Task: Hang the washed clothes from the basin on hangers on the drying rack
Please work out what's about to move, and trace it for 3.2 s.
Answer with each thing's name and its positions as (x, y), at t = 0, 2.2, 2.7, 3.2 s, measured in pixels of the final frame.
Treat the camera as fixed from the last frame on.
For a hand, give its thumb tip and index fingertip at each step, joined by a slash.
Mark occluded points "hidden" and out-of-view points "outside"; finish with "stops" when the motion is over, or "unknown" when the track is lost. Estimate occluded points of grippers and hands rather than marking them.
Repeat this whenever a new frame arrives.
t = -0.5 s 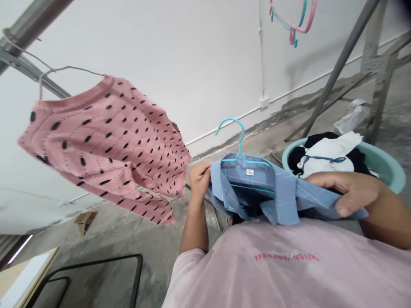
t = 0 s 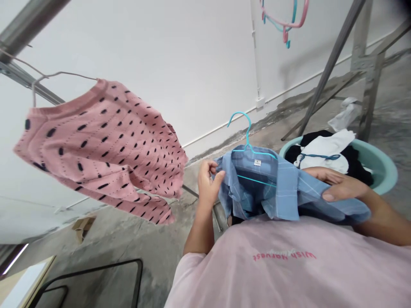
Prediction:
blue checked shirt: (283, 190) (213, 147) (218, 157) (212, 140)
teal hanger: (249, 149) outside (60, 1) (82, 2)
left hand: (225, 169)/(219, 166) (240, 186)/(244, 179) (238, 187)/(242, 181) (236, 193)/(231, 186)
right hand: (326, 200)/(302, 190) (107, 30)/(110, 37) (100, 47)/(134, 64) (249, 73)/(260, 77)

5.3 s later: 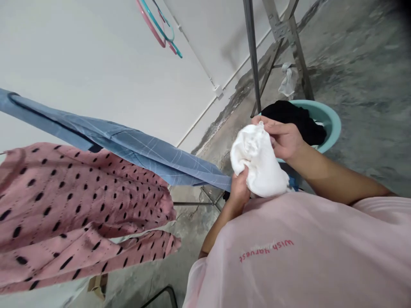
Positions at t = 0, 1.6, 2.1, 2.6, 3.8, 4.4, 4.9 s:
white top with blue trim: (258, 161) (260, 166) (246, 178) (249, 167) (278, 155) (266, 164) (264, 171)
left hand: (247, 164)/(251, 160) (263, 187)/(265, 176) (223, 180)/(245, 180) (222, 179)/(242, 179) (244, 177)/(241, 167) (251, 184)/(251, 182) (249, 185)/(249, 180)
right hand: (263, 129)/(257, 129) (253, 157)/(252, 150) (254, 156)/(256, 150) (271, 146)/(268, 129) (264, 156)/(257, 137) (255, 157)/(255, 151) (257, 152)/(257, 150)

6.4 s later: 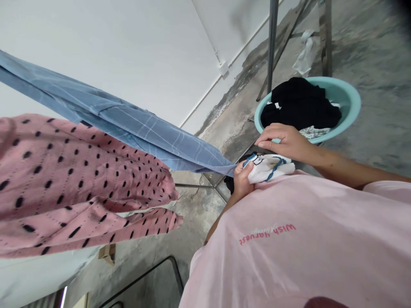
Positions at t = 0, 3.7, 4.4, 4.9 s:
white top with blue trim: (268, 167) (264, 171) (264, 169) (252, 163)
pink hanger: hidden (221, 30) (261, 122) (261, 135)
left hand: (252, 162)/(254, 162) (247, 167)/(248, 165) (247, 165)/(249, 163) (238, 153)/(236, 155)
right hand: (257, 146)/(256, 147) (312, 11)/(292, 11) (265, 129)/(277, 128) (267, 138)/(271, 137)

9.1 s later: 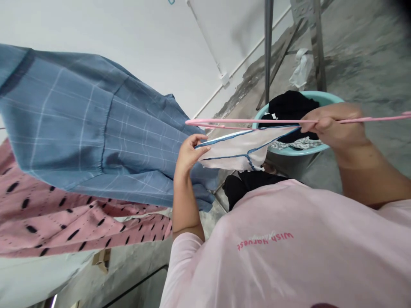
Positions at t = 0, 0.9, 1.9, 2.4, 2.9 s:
white top with blue trim: (241, 150) (275, 157) (280, 158) (235, 130) (138, 70)
pink hanger: (295, 122) (282, 134) (252, 116) (194, 86) outside
left hand: (211, 145)/(208, 140) (229, 153)/(227, 144) (199, 159)/(187, 152) (237, 178)/(245, 180) (228, 182)/(231, 183)
right hand: (310, 126)/(301, 132) (268, 135)/(288, 143) unknown

